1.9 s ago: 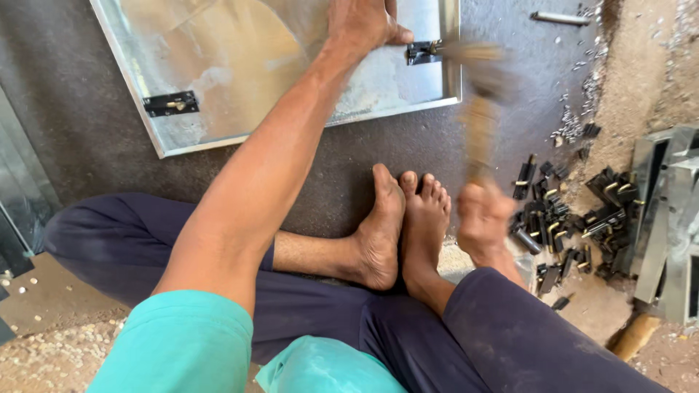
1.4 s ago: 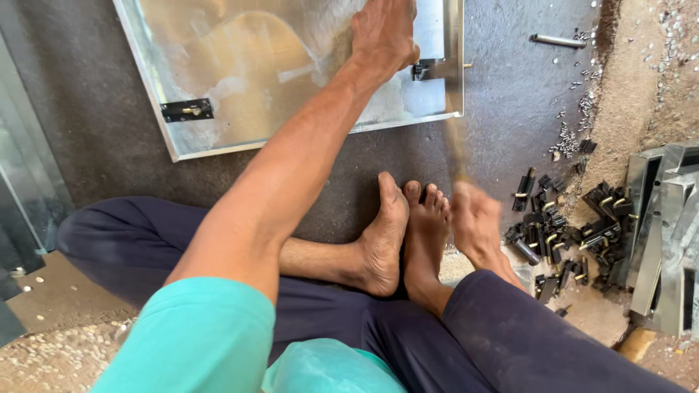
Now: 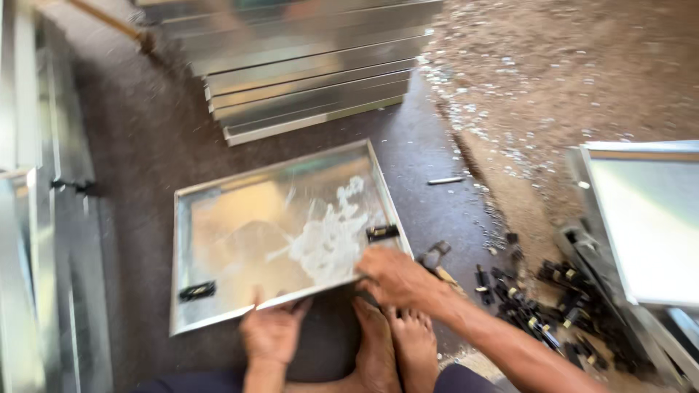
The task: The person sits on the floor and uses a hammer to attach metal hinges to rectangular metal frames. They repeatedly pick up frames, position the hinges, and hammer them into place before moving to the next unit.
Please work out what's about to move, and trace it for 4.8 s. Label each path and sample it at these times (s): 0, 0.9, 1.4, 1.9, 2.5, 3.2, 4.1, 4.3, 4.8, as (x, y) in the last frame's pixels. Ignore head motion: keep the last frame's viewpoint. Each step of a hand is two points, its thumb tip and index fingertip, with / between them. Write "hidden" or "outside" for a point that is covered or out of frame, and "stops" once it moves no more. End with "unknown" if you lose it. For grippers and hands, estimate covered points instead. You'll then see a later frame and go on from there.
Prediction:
wooden-handled ball-peen hammer: (446, 276) (446, 276) (446, 276) (446, 276) (446, 276) (446, 276) (458, 241) (432, 225) (418, 230)
rectangular sheet-metal tray frame: (284, 235) outside (477, 135) stops
rectangular sheet-metal tray frame: (650, 224) (650, 224) (650, 224) (614, 236) (285, 252) (300, 248) (279, 245) (281, 247) (262, 259)
black latch hinge with brass pin: hidden hidden hidden hidden hidden (594, 334) (324, 260) stops
left hand: (268, 292)/(280, 283) (408, 215)/(405, 209) (420, 217)/(420, 214) (522, 242)/(504, 217) (183, 317)/(169, 275) (386, 306)/(377, 295) (368, 302)/(337, 299) (370, 303)/(341, 298) (357, 305)/(331, 304)
right hand: (364, 287)/(362, 272) (545, 61)/(551, 62) (577, 139)/(590, 136) (567, 277)/(566, 292) (406, 282)/(391, 274) (577, 341)/(577, 319) (463, 257)/(461, 234) (425, 237)/(410, 218) (412, 241)/(402, 227)

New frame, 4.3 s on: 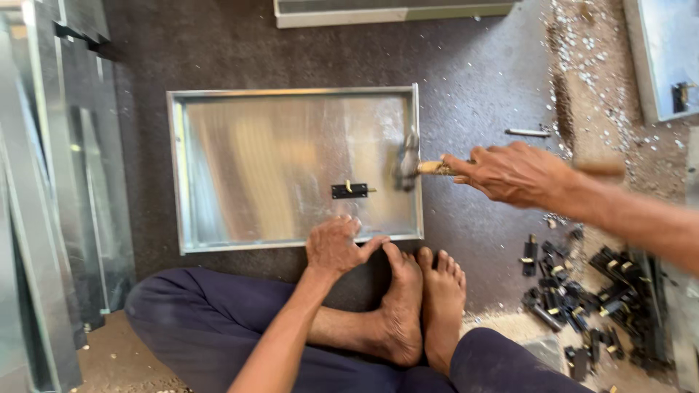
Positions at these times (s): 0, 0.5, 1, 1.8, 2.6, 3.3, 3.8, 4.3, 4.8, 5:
wooden-handled ball-peen hammer: (470, 168) (450, 170) (481, 260) (481, 260) (481, 260) (481, 260) (452, 165) (434, 148) (503, 260) (501, 258)
rectangular sheet-metal tray frame: (297, 168) (274, 178) (298, 153) stops
black latch hinge with brass pin: (351, 191) (351, 191) (351, 191) (363, 150) (394, 108) (404, 109) (401, 112) (399, 116) (407, 125) (407, 125)
thin steel punch: (528, 132) (528, 132) (528, 132) (528, 132) (528, 132) (528, 132) (528, 132) (528, 132) (528, 132) (532, 114)
left hand: (386, 241)/(354, 230) (372, 242)/(343, 235) (317, 233)/(317, 213) (341, 164)/(345, 157) (385, 127)/(380, 109) (395, 123)/(392, 109) (394, 119)/(389, 112) (392, 119)/(387, 118) (509, 135)/(522, 125) (503, 121)/(517, 103)
right hand: (463, 183)/(449, 157) (447, 185)/(437, 167) (490, 233)/(493, 225) (524, 147)/(521, 143) (403, 125)/(413, 129) (480, 233)/(503, 213) (467, 191)/(466, 204) (452, 173)/(457, 196) (508, 285)/(501, 309) (505, 286)/(498, 308)

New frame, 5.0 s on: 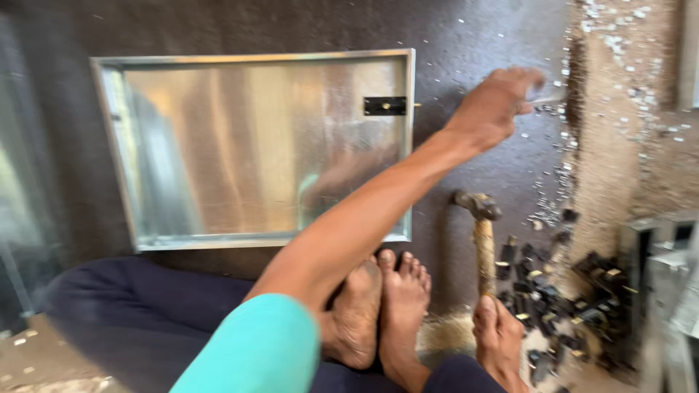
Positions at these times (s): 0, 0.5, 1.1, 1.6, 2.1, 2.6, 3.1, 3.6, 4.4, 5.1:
wooden-handled ball-peen hammer: (484, 249) (480, 183) (459, 132) (554, 189) (537, 189) (565, 91) (653, 137) (513, 193) (515, 217) (516, 235)
black latch hinge with brass pin: (386, 106) (382, 104) (391, 116) (354, 113) (354, 113) (353, 83) (366, 91) (326, 193) stops
thin steel punch: (544, 102) (387, 78) (394, 97) (467, 152) (556, 219) stops
thick steel cylindrical punch: hidden hidden hidden (485, 301) (433, 124) (371, 62) (382, 66) (383, 167) hidden hidden
left hand: (507, 108)/(528, 87) (379, 91)/(387, 63) (380, 103)/(389, 84) (472, 274)/(485, 265) (425, 155)/(437, 125) (358, 67)/(368, 46) (367, 74)/(376, 55) (366, 185)/(368, 170) (437, 229)/(431, 228) (360, 274)/(356, 271)
right hand: (485, 298)/(475, 318) (493, 247)/(484, 269) (482, 217)/(480, 238) (561, 258)/(540, 284) (538, 252)/(522, 277) (515, 190)/(493, 209) (528, 186)/(503, 190) (391, 243)/(388, 234) outside/(208, 386) (504, 358)/(503, 349)

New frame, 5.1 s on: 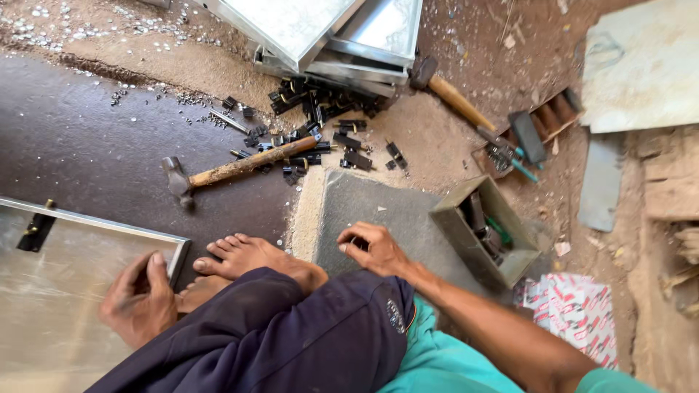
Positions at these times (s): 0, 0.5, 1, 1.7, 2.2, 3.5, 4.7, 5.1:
wooden-handled ball-peen hammer: (235, 168) (235, 168) (235, 168) (235, 168) (235, 168) (192, 93) (208, 131) (215, 124)
rectangular sheet-metal tray frame: (66, 295) (66, 295) (66, 295) outside outside hidden (40, 193) (48, 192)
black latch hinge with brass pin: (37, 230) (37, 230) (37, 230) (37, 230) (37, 230) hidden (100, 80) (104, 78)
left hand: (154, 259)/(155, 260) (176, 265)/(164, 256) (131, 226)/(112, 204) (50, 238)/(37, 243) outside unknown
right hand: (341, 249)/(339, 242) (356, 251)/(355, 242) (281, 84)/(291, 76) (283, 83)/(286, 86) (135, 135)/(133, 117) (189, 145)/(220, 163) (201, 161)/(231, 180) (217, 150)/(234, 171)

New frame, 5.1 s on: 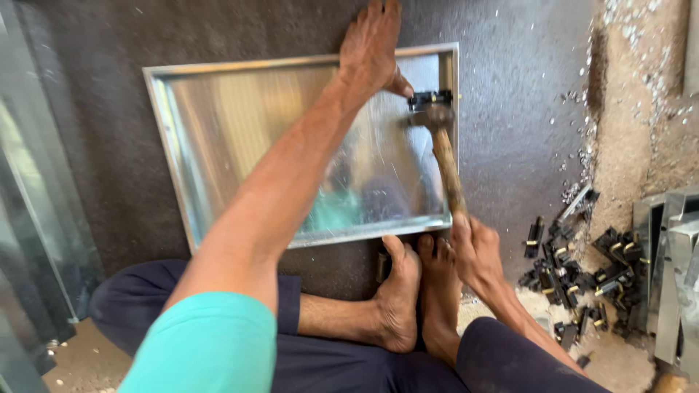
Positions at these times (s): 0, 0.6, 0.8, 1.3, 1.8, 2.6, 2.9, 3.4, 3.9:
wooden-handled ball-peen hammer: (444, 164) (493, 208) (516, 222) (512, 191) (509, 204) (506, 219) (506, 219) (512, 207) (480, 94)
rectangular sheet-metal tray frame: (308, 151) (305, 151) (307, 144) (291, 133) (225, 130) (314, 114) (288, 142) (250, 136) (269, 142)
black latch hinge with brass pin: (430, 99) (161, 186) stops
black latch hinge with brass pin: hidden hidden hidden hidden hidden hidden (616, 259) (323, 144) (323, 144)
left hand: (409, 96)/(391, 5) (410, 88)/(412, 29) (424, 79)/(399, 43) (415, 221)/(383, 183) (180, 296)/(149, 220) (374, 217)/(350, 207) (427, 236)/(420, 203) (364, 222)/(333, 204) (380, 222)/(345, 216)
right hand: (469, 214)/(460, 232) (500, 262)/(492, 277) (520, 269)/(521, 282) (465, 217)/(480, 198) (426, 165)/(429, 161) (578, 242)/(580, 241) (562, 221)/(552, 222) (527, 249)/(544, 232) (518, 95)/(484, 90)

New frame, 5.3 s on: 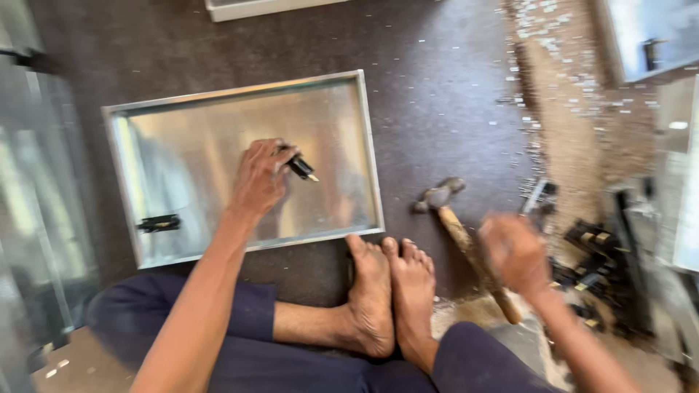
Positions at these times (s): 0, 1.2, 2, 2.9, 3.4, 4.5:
wooden-handled ball-peen hammer: (464, 242) (464, 242) (464, 242) (413, 162) (416, 156) (468, 242)
black latch hinge with brass pin: (298, 165) (337, 132) (348, 130) (362, 134) (361, 135) (355, 144)
left hand: (286, 168)/(297, 150) (331, 145)/(333, 131) (347, 142)/(345, 131) (356, 142)/(353, 139) (352, 143)/(349, 137) (445, 107)/(434, 108)
right hand: (487, 228)/(489, 228) (378, 132)/(380, 127) (364, 137)/(371, 139) (423, 200)/(428, 215) (425, 193)/(432, 209) (475, 280)/(479, 297)

